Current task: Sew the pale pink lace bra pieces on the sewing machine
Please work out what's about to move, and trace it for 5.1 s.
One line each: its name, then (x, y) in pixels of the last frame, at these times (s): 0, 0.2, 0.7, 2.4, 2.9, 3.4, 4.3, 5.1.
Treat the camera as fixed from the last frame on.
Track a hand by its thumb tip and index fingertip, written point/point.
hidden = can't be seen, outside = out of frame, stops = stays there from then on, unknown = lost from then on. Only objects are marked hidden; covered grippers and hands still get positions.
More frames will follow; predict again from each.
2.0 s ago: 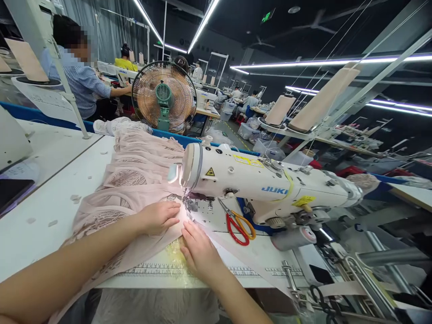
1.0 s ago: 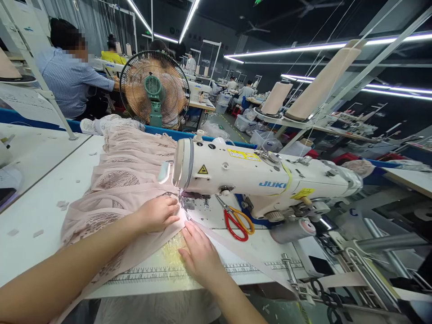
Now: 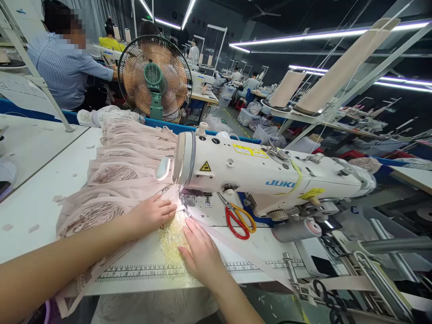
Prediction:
pale pink lace bra: (105, 214) (102, 211) (104, 210) (125, 162) stops
pale pink lace bra: hidden hidden hidden (181, 322) (99, 275) (99, 220) (97, 215) (97, 212)
left hand: (168, 215)/(176, 215) (167, 211)/(176, 212) (153, 214)/(158, 216) outside/(151, 287) (54, 242)/(83, 222) (87, 195)/(88, 195) (172, 220)/(176, 206) (165, 228)/(176, 221)

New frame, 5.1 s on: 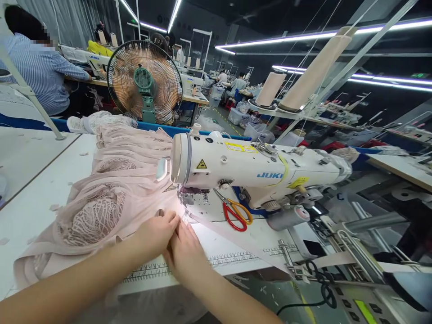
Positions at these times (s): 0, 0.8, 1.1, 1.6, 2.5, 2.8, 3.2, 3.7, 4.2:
pale pink lace bra: (98, 218) (99, 210) (98, 207) (99, 218) (126, 268) (102, 247) (113, 228) (114, 233) (115, 233)
left hand: (166, 228)/(177, 221) (163, 209)/(175, 206) (161, 203)/(173, 200) (133, 220)/(144, 210) (114, 218)/(117, 220) (100, 197)/(101, 200) (171, 188)/(166, 189) (168, 219)/(175, 217) (165, 219)/(171, 216)
right hand: (165, 250)/(166, 221) (165, 249)/(168, 228) (165, 249)/(167, 229) outside/(88, 302) (196, 241)/(198, 242) (187, 247)/(180, 248) (153, 249)/(157, 234) (159, 242)/(161, 227) (163, 263)/(168, 253)

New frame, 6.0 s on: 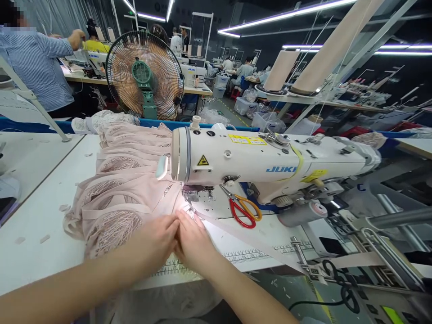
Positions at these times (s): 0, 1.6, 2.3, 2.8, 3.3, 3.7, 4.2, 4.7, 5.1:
pale pink lace bra: (118, 214) (111, 207) (116, 202) (127, 156) stops
pale pink lace bra: hidden hidden (140, 322) outside outside (157, 245) (108, 220) (103, 211) (105, 205)
left hand: (172, 233)/(180, 228) (155, 208)/(161, 206) (122, 252)/(125, 229) (113, 263)/(124, 242) outside (117, 229)/(118, 230) (51, 211)/(52, 210) (174, 216)/(180, 207) (181, 218)/(183, 203)
right hand: (172, 238)/(172, 218) (178, 306)/(172, 290) (206, 271)/(195, 256) unknown

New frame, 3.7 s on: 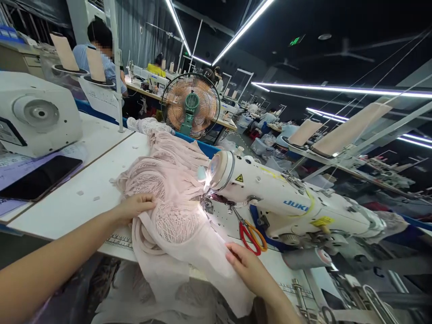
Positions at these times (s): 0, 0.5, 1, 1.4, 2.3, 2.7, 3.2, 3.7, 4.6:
pale pink lace bra: (184, 229) (144, 198) (146, 189) (150, 185) (153, 185) (150, 185) (152, 182) (151, 182) (148, 181)
left hand: (160, 205)/(155, 207) (124, 174)/(121, 174) (197, 214)/(201, 210) (199, 219)/(202, 208) (188, 220)/(199, 218) (186, 215)/(197, 216) (185, 208)/(197, 213) (184, 207)/(197, 211) (181, 200)/(192, 200)
right hand: (225, 251)/(218, 251) (195, 218)/(190, 217) (184, 220)/(182, 209) (203, 249)/(199, 235) (191, 236)/(195, 220) (190, 236)/(193, 221) (192, 237)/(194, 222) (193, 237)/(193, 223) (179, 244)/(178, 233)

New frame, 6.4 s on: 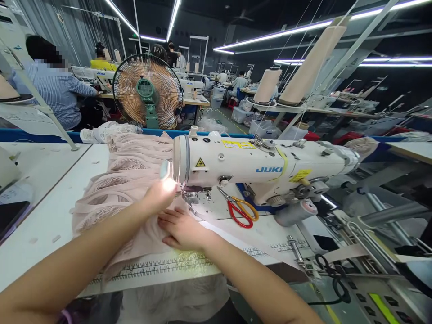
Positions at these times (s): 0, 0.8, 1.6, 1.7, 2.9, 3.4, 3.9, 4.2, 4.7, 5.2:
pale pink lace bra: (128, 216) (121, 220) (123, 218) (123, 218) (124, 213) (125, 202) (132, 200) (134, 195) (133, 190) (126, 200)
left hand: (175, 192)/(176, 193) (180, 224)/(178, 218) (182, 222)/(180, 211) (182, 222)/(181, 209) (181, 217)/(182, 203) (179, 215)/(182, 211) (171, 219)/(180, 217) (170, 212)/(181, 210) (170, 201)/(179, 200) (132, 240)/(128, 234)
right hand: (163, 241)/(157, 223) (184, 262)/(179, 240) (183, 261)/(179, 238) (182, 260)/(179, 237) (182, 249)/(181, 225) (180, 237)/(181, 216) (175, 236)/(178, 215) (172, 231)/(177, 210) (173, 231)/(177, 213) (176, 277)/(168, 266)

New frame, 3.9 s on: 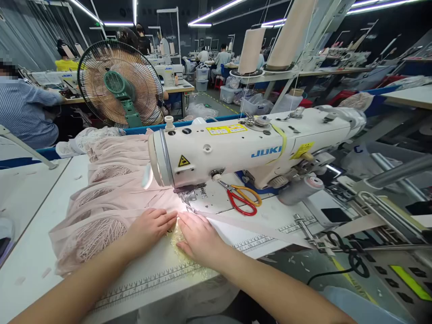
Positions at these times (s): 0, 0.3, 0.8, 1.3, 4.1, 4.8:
pale pink lace bra: (105, 227) (106, 220) (106, 213) (99, 228) (90, 206) (90, 206)
pale pink lace bra: hidden hidden hidden hidden (105, 255) (99, 232)
left hand: (167, 226)/(178, 220) (166, 219)/(177, 213) (165, 205)/(175, 202) (129, 259)/(124, 252) (52, 240)/(60, 233) (173, 223)/(177, 212)
right hand: (176, 243)/(175, 219) (172, 238)/(173, 214) (173, 238)/(174, 217) (182, 290)/(172, 278) (180, 233)/(179, 234) (183, 224)/(180, 227)

